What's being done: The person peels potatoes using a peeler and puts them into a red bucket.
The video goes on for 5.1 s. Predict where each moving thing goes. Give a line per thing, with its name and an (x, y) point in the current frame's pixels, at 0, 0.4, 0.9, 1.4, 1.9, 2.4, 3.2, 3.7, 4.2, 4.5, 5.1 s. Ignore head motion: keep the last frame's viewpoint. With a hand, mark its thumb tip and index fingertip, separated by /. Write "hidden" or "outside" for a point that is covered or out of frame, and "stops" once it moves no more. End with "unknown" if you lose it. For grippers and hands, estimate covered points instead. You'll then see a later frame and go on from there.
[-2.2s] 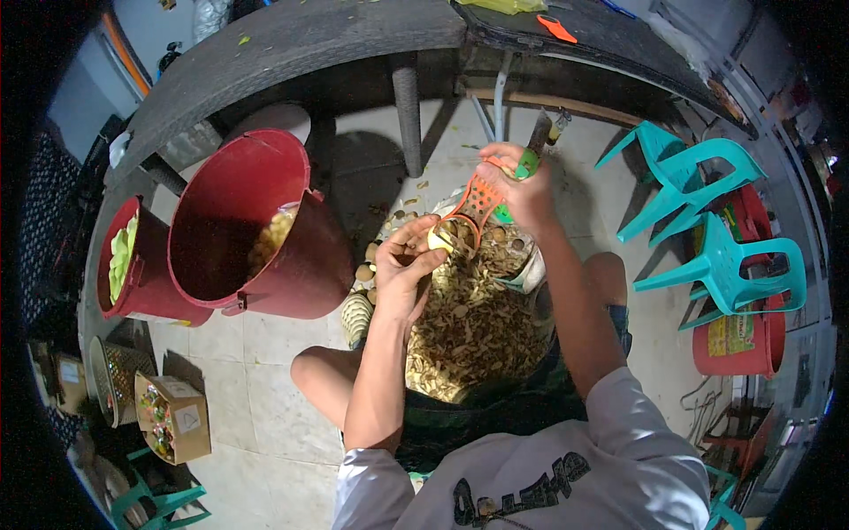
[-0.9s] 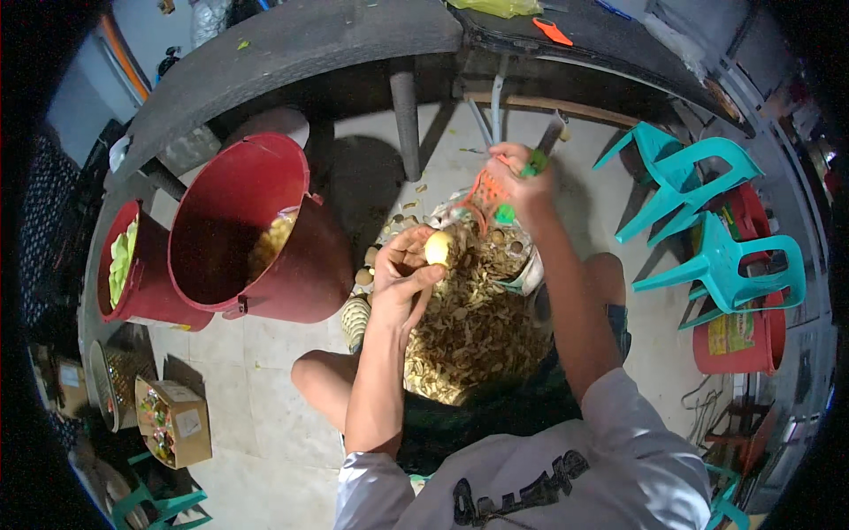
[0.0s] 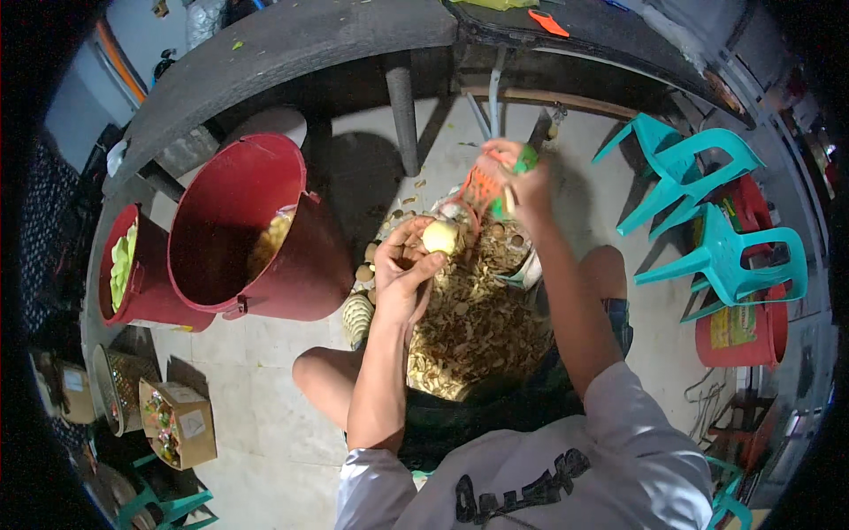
orange peeler: (479, 187) (483, 184) (479, 195) (476, 200) (477, 193) (481, 185) (485, 207) (477, 203) (493, 196) (496, 238) (488, 234)
green-handled knife: (531, 151) (541, 147) (540, 155) (542, 158) (535, 151) (538, 151) (521, 169) (531, 157) (546, 166) (523, 200) (521, 190)
small potato: (442, 237) (437, 238) (436, 241) (440, 239) (430, 235) (433, 239) (423, 227) (445, 247) (431, 233) (409, 229) (415, 230)
left hand: (443, 258)/(430, 221) (437, 257)/(425, 222) (430, 255)/(426, 225) (430, 250)/(426, 222) (426, 249)/(419, 220) (424, 254)/(424, 223) (422, 243)/(415, 219) (446, 264)/(432, 233) (419, 246)/(420, 220) (410, 242)/(399, 213) (417, 242)/(399, 215)
right hand: (479, 163)/(483, 153) (488, 155)/(492, 145) (482, 160)/(488, 149) (481, 159)/(488, 148) (477, 160)/(484, 146) (484, 156)/(488, 146) (495, 179)/(499, 172) (479, 165)/(482, 155) (500, 169)/(504, 158) (499, 203)/(497, 203) (489, 189)/(485, 198)

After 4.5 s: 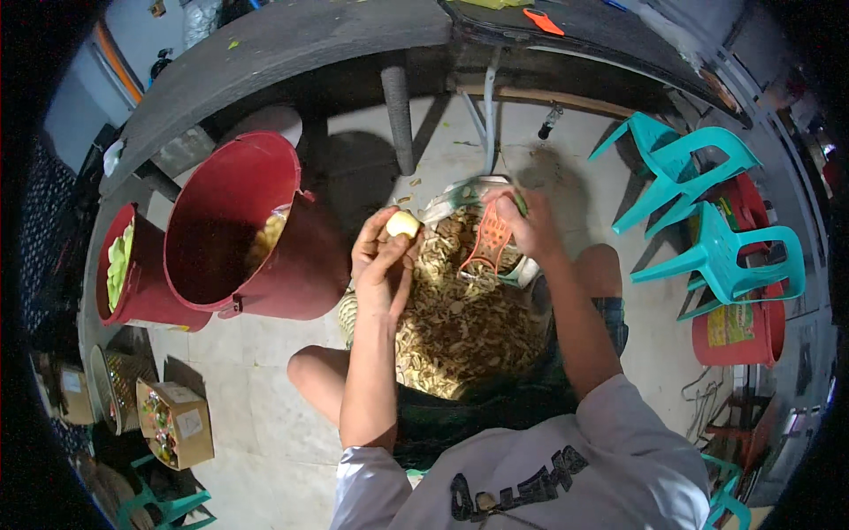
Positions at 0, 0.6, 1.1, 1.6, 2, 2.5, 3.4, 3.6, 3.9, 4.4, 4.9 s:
orange peeler: (491, 236) (482, 231) (467, 197) (507, 199) (506, 209) (542, 185) (569, 207) (570, 209) (561, 206) stops
green-handled knife: (517, 197) (515, 187) (522, 157) (556, 160) (545, 166) (573, 156) (585, 181) (585, 183) (575, 184) (571, 184) (574, 190)
small potato: (403, 227) (409, 228) (429, 242) (369, 206) hidden hidden hidden hidden hidden hidden hidden
left hand: (404, 240)/(393, 211) (411, 240)/(393, 213) (424, 255)/(421, 226) (340, 208)/(364, 197) (292, 223)/(316, 208) (391, 249)/(396, 251) (482, 313)/(477, 300) (487, 299)/(485, 288) (468, 236)/(461, 219) (489, 263)/(488, 239) (498, 240)/(498, 233)
right hand: (494, 200)/(492, 201) (484, 187)/(480, 196) (459, 157)/(468, 151) (510, 164)/(513, 156) (506, 174)/(509, 171) (542, 160)/(545, 161) (561, 191)/(570, 187) (562, 197)/(569, 189) (556, 195)/(563, 190) stops

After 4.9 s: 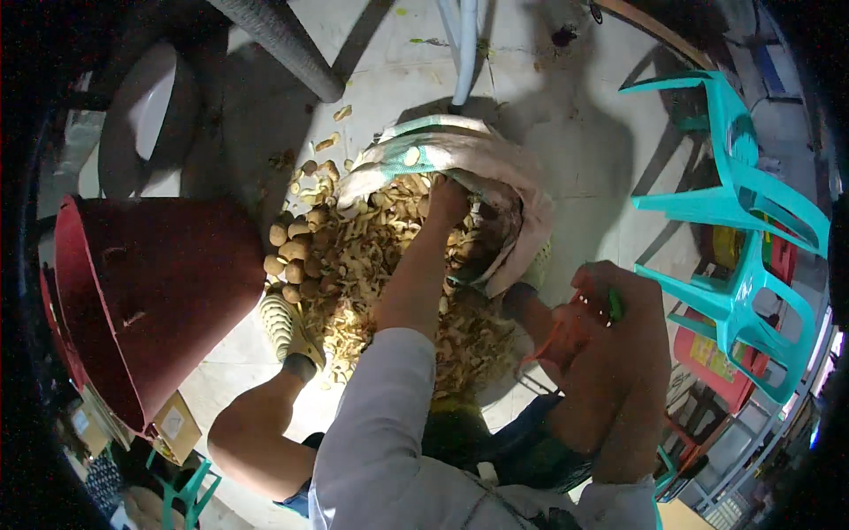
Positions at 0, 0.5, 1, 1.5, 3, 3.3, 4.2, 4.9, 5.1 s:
orange peeler: (568, 334) (555, 340) (459, 335) (299, 497) (313, 489) (320, 495) (348, 484) (299, 492) (310, 483)
green-handled knife: (614, 299) (590, 286) (496, 286) (275, 491) (286, 485) (291, 490) (375, 497) outside (360, 526)
larger yellowish potato: hidden hidden (299, 336) (226, 506) outside outside (223, 521) (280, 519) (290, 523)
left hand: (465, 200)/(466, 187) (465, 199)/(464, 182) (316, 375)/(287, 282) (263, 517)/(198, 495) outside/(201, 521) outside/(212, 515) (201, 526)/(194, 499) (295, 526)/(251, 508) outside/(262, 510)
right hand: (568, 316)/(582, 286) (562, 316)/(572, 280) (463, 318)/(481, 286) (291, 496)/(271, 491) (290, 487)/(287, 479) (294, 495)/(299, 484) (312, 501)/(343, 460) (268, 507)/(263, 481) (271, 501)/(267, 468)

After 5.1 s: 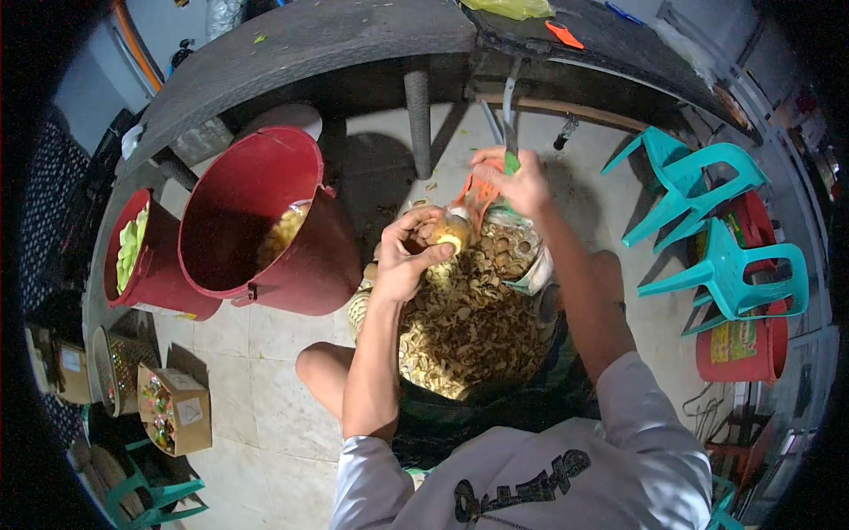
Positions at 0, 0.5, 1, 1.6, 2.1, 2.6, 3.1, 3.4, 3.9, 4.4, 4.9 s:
orange peeler: (478, 193) (491, 192) (485, 204) (486, 199) (490, 203) (486, 200) (495, 181) (487, 201) (488, 183) (531, 199) (483, 198)
green-handled knife: (511, 155) (536, 157) (530, 166) (530, 162) (539, 164) (535, 158) (542, 146) (535, 159) (536, 150) (564, 171) (522, 167)
larger yellowish potato: (448, 235) (445, 236) (450, 234) (454, 233) (452, 232) (454, 230) (452, 233) (457, 234) (462, 295) (480, 296) (418, 234)
left hand: (451, 250)/(440, 214) (445, 248)/(439, 213) (442, 246)/(439, 213) (453, 247)/(443, 210) (447, 245)/(442, 213) (453, 253)/(446, 212) (451, 254)/(451, 214) (458, 257)/(453, 213) (474, 248)/(488, 234) (482, 281)/(492, 274) (409, 241)/(413, 222)
right hand: (477, 164)/(477, 159) (496, 166)/(498, 158) (488, 170)/(491, 161) (485, 174)/(490, 163) (494, 169)/(498, 161) (487, 171)/(491, 161) (498, 153)/(504, 145) (488, 172)/(494, 163) (496, 162)/(500, 153) (541, 178)/(544, 173) (485, 179)/(490, 174)

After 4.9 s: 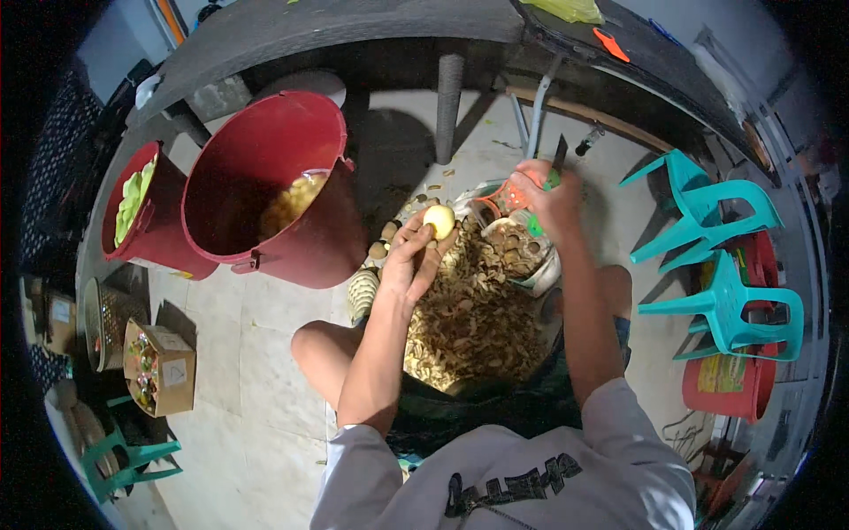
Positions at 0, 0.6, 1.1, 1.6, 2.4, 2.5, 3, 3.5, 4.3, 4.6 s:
orange peeler: (511, 195) (491, 196) (492, 189) (488, 206) (489, 211) (508, 188) (517, 192) (487, 203) (526, 209) (492, 208)
green-handled knife: (554, 170) (542, 168) (538, 158) (535, 175) (539, 183) (557, 165) (568, 170) (537, 167) (572, 187) (544, 177)
larger yellowish potato: (439, 221) (438, 224) (441, 234) (452, 240) (452, 238) (455, 236) (447, 221) (451, 234) (443, 233) (450, 236)
left hand: (428, 228)/(435, 209) (434, 233)/(434, 206) (447, 252)/(438, 217) (450, 258)/(447, 223) (446, 249)/(448, 220) (444, 249)/(449, 219) (427, 235)/(442, 205) (455, 249)/(441, 217) (441, 242)/(436, 213) (449, 249)/(442, 218)
right hand: (516, 175)/(521, 171) (499, 174)/(506, 168) (494, 169)/(500, 164) (495, 182)/(498, 176) (493, 186)/(500, 174) (510, 164)/(518, 157) (525, 170)/(533, 163) (489, 177)/(496, 168) (533, 187)/(538, 182) (496, 184)/(500, 175)

